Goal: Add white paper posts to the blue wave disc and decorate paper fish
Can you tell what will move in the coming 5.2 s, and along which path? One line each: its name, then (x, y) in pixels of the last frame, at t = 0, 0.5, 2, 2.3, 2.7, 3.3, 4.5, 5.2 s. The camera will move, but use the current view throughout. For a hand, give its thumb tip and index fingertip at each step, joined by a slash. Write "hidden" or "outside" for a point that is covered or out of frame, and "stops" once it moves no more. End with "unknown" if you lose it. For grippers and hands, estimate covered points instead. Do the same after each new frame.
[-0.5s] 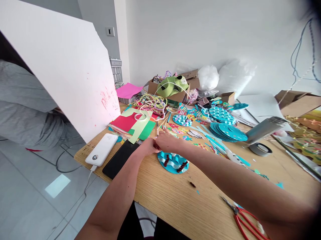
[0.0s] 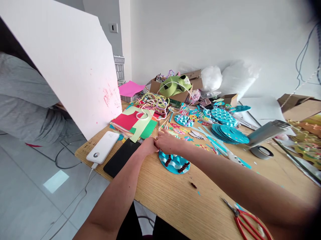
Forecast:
white twisted paper post: hidden hidden hidden hidden hidden hidden (221, 150) (193, 133)
right hand: (160, 148)/(160, 147) (159, 148)/(160, 147) (167, 143)/(166, 142) (162, 141)/(166, 142) (164, 141)/(163, 142) (164, 138)/(166, 138) (225, 155)/(224, 158) (195, 140)/(195, 144)

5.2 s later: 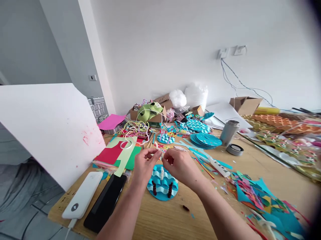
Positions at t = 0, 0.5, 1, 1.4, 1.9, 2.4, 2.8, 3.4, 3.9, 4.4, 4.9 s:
white twisted paper post: (161, 153) (162, 153) (174, 138) (163, 152) (158, 155) stops
left hand: (162, 151)/(159, 152) (162, 148)/(159, 151) (150, 142)/(150, 142) (149, 151)/(147, 153) (153, 159)/(154, 158) (155, 161)/(154, 159) (158, 161)/(158, 160) (159, 165)/(158, 163) stops
right hand: (165, 159)/(166, 163) (163, 155)/(166, 161) (170, 149)/(173, 153) (164, 151)/(169, 151) (158, 161)/(161, 160) stops

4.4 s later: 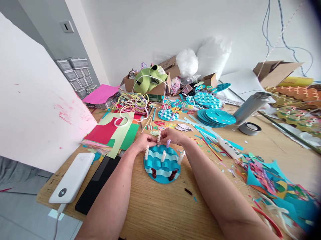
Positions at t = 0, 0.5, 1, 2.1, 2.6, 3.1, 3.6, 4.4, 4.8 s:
right hand: (158, 144)/(162, 142) (158, 145)/(162, 143) (158, 145)/(161, 143) (158, 143)/(161, 141) (158, 144)/(162, 142) (158, 144)/(161, 142) (157, 141)/(158, 139) (155, 138)/(157, 137) (154, 135)/(160, 137)

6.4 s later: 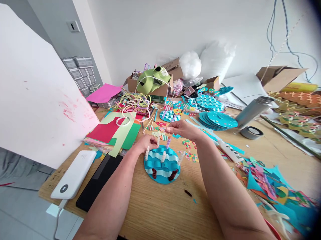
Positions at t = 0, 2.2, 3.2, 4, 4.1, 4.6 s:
left hand: (159, 148)/(157, 146) (154, 142)/(157, 137) (167, 143)/(167, 140) (168, 141)/(169, 141) (168, 141)/(169, 141) (168, 138)/(169, 130)
right hand: (165, 129)/(168, 135) (170, 137)/(171, 137) (169, 139)/(170, 140) (169, 136)/(175, 141) (169, 136)/(175, 140) (171, 137)/(174, 140)

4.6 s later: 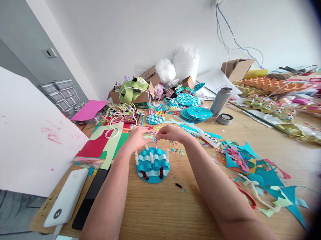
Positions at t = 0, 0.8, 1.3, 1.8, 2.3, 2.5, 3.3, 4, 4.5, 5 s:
left hand: (153, 140)/(153, 133) (143, 135)/(145, 137) (147, 143)/(147, 141) (146, 143)/(145, 142) (148, 147)/(148, 145) (144, 148)/(149, 146) (148, 149)/(147, 148) stops
right hand: (155, 138)/(158, 140) (152, 148)/(157, 148) (151, 147)/(156, 149) (152, 147)/(157, 149) (151, 149)/(156, 149) (152, 150)/(155, 148) (154, 149)/(157, 149) (156, 148)/(160, 149) stops

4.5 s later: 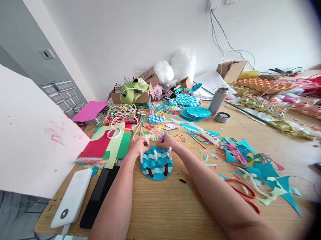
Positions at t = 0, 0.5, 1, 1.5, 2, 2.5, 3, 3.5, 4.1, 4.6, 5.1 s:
small dark brown twisted piece: (183, 181) (183, 181) (183, 181) (183, 181) (183, 181) (183, 181) (183, 181) (196, 175) (215, 166) hidden hidden
left hand: (150, 148)/(149, 147) (150, 149)/(149, 147) (152, 149)/(150, 147) (153, 145)/(151, 141) (152, 142)/(150, 141) (138, 126)/(142, 124) (122, 155)/(117, 145) (137, 181)/(129, 169) (139, 181)/(136, 172) stops
right hand: (159, 146)/(162, 146) (159, 146)/(161, 146) (157, 148)/(162, 146) (158, 143)/(159, 144) (155, 140)/(159, 145) (167, 119)/(166, 125) (181, 165)/(181, 165) (194, 179)/(191, 183) (218, 167)/(216, 169) (184, 159)/(184, 164) (184, 164)/(183, 169)

